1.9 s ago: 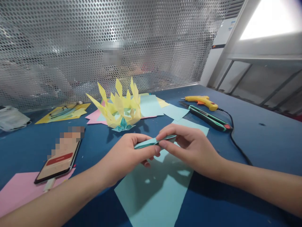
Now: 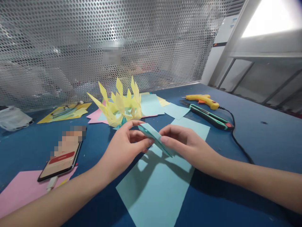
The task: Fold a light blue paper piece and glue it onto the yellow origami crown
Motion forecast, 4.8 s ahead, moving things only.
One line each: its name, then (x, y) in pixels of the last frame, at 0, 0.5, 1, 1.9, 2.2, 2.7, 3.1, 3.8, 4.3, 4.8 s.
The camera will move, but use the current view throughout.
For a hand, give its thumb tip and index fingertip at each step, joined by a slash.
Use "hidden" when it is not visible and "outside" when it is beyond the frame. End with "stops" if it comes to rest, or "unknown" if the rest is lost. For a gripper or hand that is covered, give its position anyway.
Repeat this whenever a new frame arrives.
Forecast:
light blue folded paper butterfly: (155, 137) (156, 142) (158, 149) (164, 145) (163, 146) (161, 147) (158, 145) (155, 144) (157, 146) (158, 149)
left hand: (156, 139)/(147, 127) (156, 135)/(155, 125) (160, 143)/(163, 129) (158, 145)/(158, 134) (162, 147)/(161, 136) (163, 151)/(163, 145) (161, 146)/(161, 142) (154, 131)/(155, 137) (153, 135)/(149, 124) (160, 142)/(159, 124)
right hand: (159, 138)/(159, 142) (159, 144)/(158, 127) (160, 146)/(168, 142) (173, 137)/(163, 147) (167, 140)/(163, 145) (164, 142)/(162, 146) (164, 144)/(161, 149) (165, 144)/(153, 143) (161, 143)/(162, 133) (160, 152)/(162, 158)

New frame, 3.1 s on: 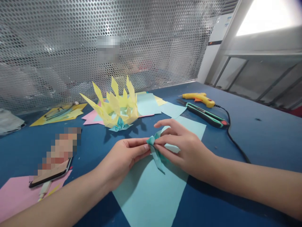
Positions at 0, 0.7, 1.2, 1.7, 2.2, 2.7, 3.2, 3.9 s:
left hand: (156, 147)/(157, 142) (149, 132)/(150, 138) (148, 136)/(144, 125) (155, 143)/(154, 124) (155, 146)/(155, 128) (162, 148)/(152, 123) (160, 145)/(149, 126) (160, 154)/(153, 134)
right hand: (159, 145)/(156, 150) (160, 145)/(148, 145) (156, 144)/(157, 134) (156, 153)/(158, 160) (156, 152)/(161, 165) (160, 147)/(174, 163) (157, 146)/(168, 157) (158, 154)/(154, 145)

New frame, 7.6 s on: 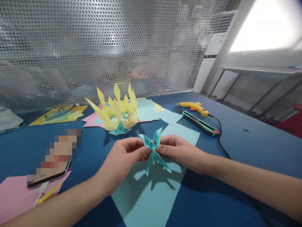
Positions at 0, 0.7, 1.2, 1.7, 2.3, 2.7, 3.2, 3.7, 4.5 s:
light blue folded paper butterfly: (153, 149) (151, 148) (148, 148) (150, 152) (150, 148) stops
yellow hot glue gun: (193, 107) (194, 106) (195, 106) (202, 96) (205, 83) (195, 110) (191, 125) (185, 130) (187, 126)
left hand: (157, 149)/(157, 146) (151, 142)/(146, 152) (149, 144)/(146, 151) (154, 146)/(147, 154) (154, 144)/(146, 152) (154, 143)/(145, 149) (151, 143)/(145, 149) (154, 144)/(146, 149) (150, 143)/(145, 149)
right hand: (153, 150)/(155, 156) (183, 105)/(185, 106) (196, 106)/(196, 103) (197, 96)/(197, 94) (189, 98)/(203, 101) (181, 111)/(189, 112) (177, 122)/(188, 124) (177, 123)/(184, 127) (180, 120)/(186, 124)

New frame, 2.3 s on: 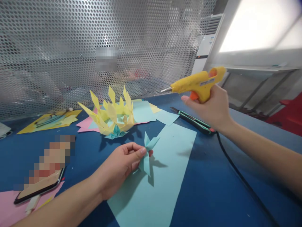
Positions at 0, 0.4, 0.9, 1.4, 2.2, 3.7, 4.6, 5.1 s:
yellow hot glue gun: (199, 83) (190, 110) (188, 126) (182, 131) (183, 127) (183, 128) (180, 129) (181, 123)
left hand: (151, 147)/(144, 156) (151, 147)/(142, 153) (149, 146)/(142, 152) (151, 147)/(143, 153) (147, 147)/(143, 152) (146, 147)/(143, 153) (144, 148)/(143, 153) (143, 148)/(143, 153)
right hand: (184, 98)/(198, 100) (177, 111)/(185, 112) (174, 123)/(185, 124) (174, 124)/(181, 128) (177, 121)/(182, 125) (176, 120)/(181, 124) (177, 123)/(180, 127) (180, 119)/(181, 122)

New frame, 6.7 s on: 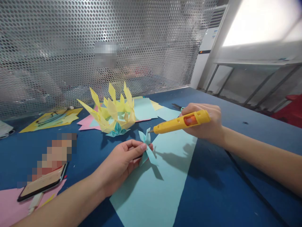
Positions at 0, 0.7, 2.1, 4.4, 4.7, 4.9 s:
yellow hot glue gun: (184, 122) (187, 127) (184, 132) hidden hidden (194, 105)
right hand: (181, 117)/(184, 121) (184, 118)/(185, 123) (181, 122)/(182, 128) unknown

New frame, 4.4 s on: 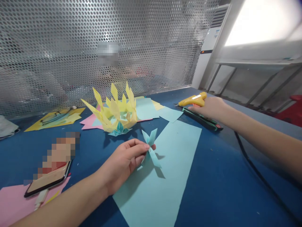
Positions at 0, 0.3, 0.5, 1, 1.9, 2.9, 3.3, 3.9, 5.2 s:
light blue folded paper butterfly: (151, 147) (151, 147) (151, 147) (150, 144) (153, 145) (158, 146) (157, 147) (157, 146) (160, 151)
left hand: (149, 146)/(145, 150) (150, 147)/(146, 150) (151, 146)/(146, 151) (150, 143)/(146, 148) (153, 145)/(148, 148) (151, 146)/(155, 151) (150, 147)/(154, 151) (154, 145)/(148, 138) (160, 158)/(160, 158)

